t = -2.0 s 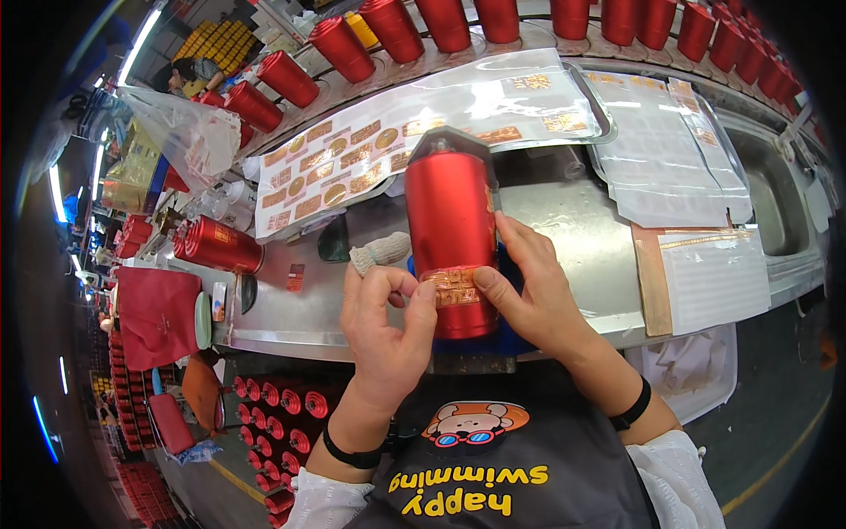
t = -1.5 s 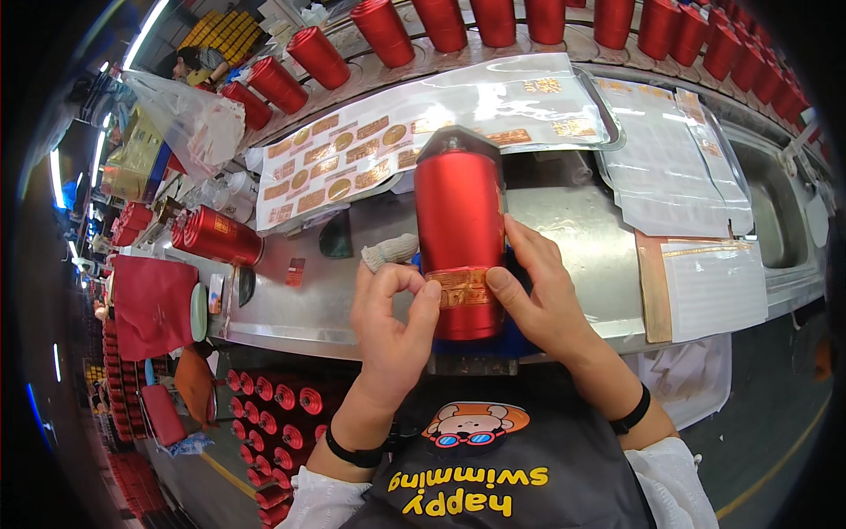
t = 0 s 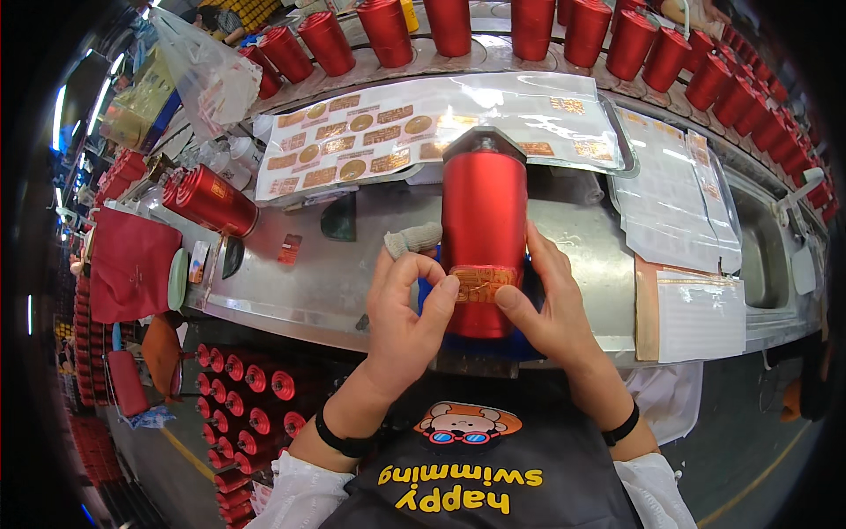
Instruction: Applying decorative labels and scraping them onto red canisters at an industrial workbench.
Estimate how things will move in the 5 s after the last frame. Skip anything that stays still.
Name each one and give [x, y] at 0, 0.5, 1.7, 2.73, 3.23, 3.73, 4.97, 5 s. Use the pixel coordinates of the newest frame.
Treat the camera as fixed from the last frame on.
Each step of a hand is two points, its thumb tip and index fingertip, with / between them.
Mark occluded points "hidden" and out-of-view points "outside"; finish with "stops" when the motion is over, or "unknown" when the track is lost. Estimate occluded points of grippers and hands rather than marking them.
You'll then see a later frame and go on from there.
green plastic scraper: hidden hidden hidden [465, 357] [562, 290] hidden [501, 291] [505, 263]
left hand: [452, 278]/[438, 280] [469, 277]/[444, 285] [516, 343]/[514, 291] [490, 328]/[437, 251] [486, 326]/[444, 252] [472, 322]/[515, 278] [497, 331]/[442, 245] [497, 330]/[441, 244]
right hand: [490, 298]/[526, 222] [490, 297]/[528, 222] [508, 292]/[533, 222] [495, 340]/[476, 323] [565, 275]/[568, 262] unknown

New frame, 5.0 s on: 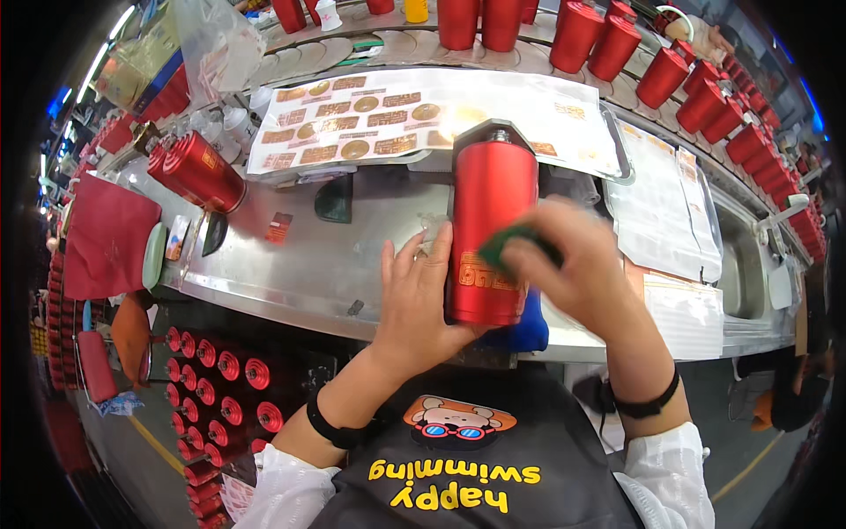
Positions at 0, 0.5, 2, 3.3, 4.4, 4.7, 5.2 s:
gold rectangular label: [485, 271] [487, 265] hidden [477, 266] [504, 277] [488, 269] [515, 271]
green plastic scraper: [516, 247] [513, 291] [494, 208] [556, 284] [545, 252] [555, 247] [566, 255]
left hand: [496, 316]/[447, 227] [488, 313]/[450, 223] [492, 312]/[427, 218] [474, 317]/[436, 224] [487, 269]/[503, 252] [472, 316]/[446, 229] [471, 291]/[456, 213]
right hand: [518, 253]/[521, 237] [538, 301]/[531, 293] [500, 229]/[511, 219] [561, 269]/[559, 256] [528, 283]/[530, 263] [520, 277]/[527, 274] [537, 278]/[544, 276]

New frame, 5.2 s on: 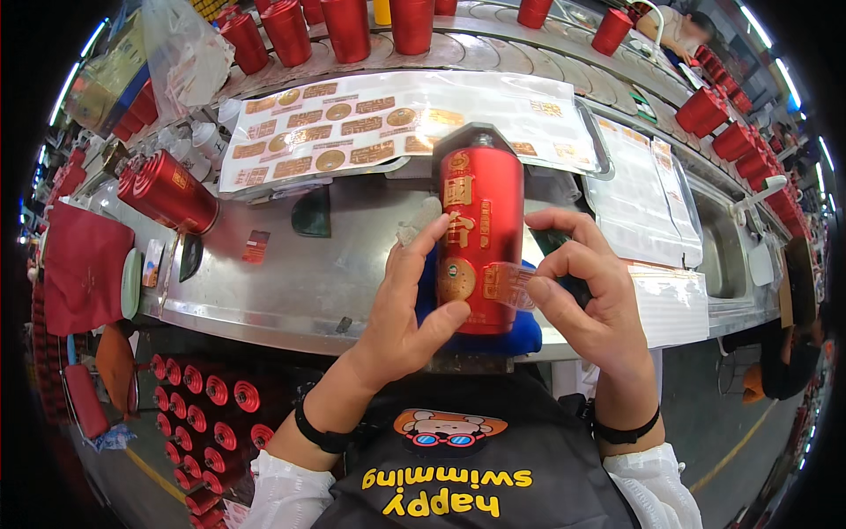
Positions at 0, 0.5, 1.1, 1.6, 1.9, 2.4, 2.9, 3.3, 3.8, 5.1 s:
green plastic scraper: [560, 264] [564, 266] [561, 266] [559, 267] [559, 268] [554, 269] [548, 270] [547, 271] [543, 271] [542, 264]
left hand: [466, 306]/[443, 227] [494, 275]/[448, 198] [498, 275]/[446, 197] [491, 273]/[443, 200] [493, 272]/[447, 199] [479, 262]/[444, 199] [475, 258]/[439, 197] [477, 259]/[438, 197] [484, 269]/[438, 197] [474, 329]/[497, 264]
right hand: [533, 290]/[540, 286] [541, 290]/[544, 287] [538, 287]/[541, 288] [534, 285]/[539, 285] [534, 283]/[538, 283] [530, 282]/[534, 282] [525, 283]/[529, 283] [523, 284]/[528, 284] [523, 285]/[527, 285] [541, 262]/[553, 243]

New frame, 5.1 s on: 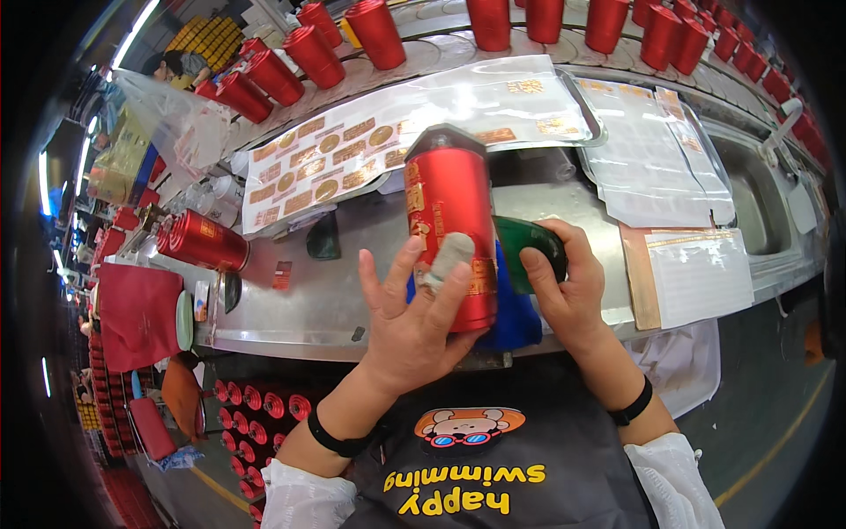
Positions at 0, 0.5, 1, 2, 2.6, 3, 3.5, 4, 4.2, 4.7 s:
gold rectangular label: [478, 276] [470, 275] [475, 277] [457, 278] [458, 277] [471, 273] [481, 278] [490, 269] hidden hidden
green plastic scraper: [527, 251] [500, 329] [473, 325] [514, 232] [497, 270] [493, 288] [493, 255] [494, 340] [481, 301] [511, 231]
left hand: [475, 326]/[462, 261] [474, 323]/[400, 246] [475, 320]/[399, 247] [468, 325]/[390, 254] [456, 323]/[388, 256] [465, 320]/[384, 256] [465, 324]/[396, 256] [470, 317]/[390, 247] stops
right hand: [524, 250]/[537, 227] [511, 325]/[498, 308] [501, 334]/[480, 320] [508, 237]/[515, 223] [500, 281]/[501, 261] [499, 307]/[488, 282] [489, 267]/[491, 243] [508, 326]/[490, 309] [503, 314]/[486, 296] [500, 246]/[501, 221]

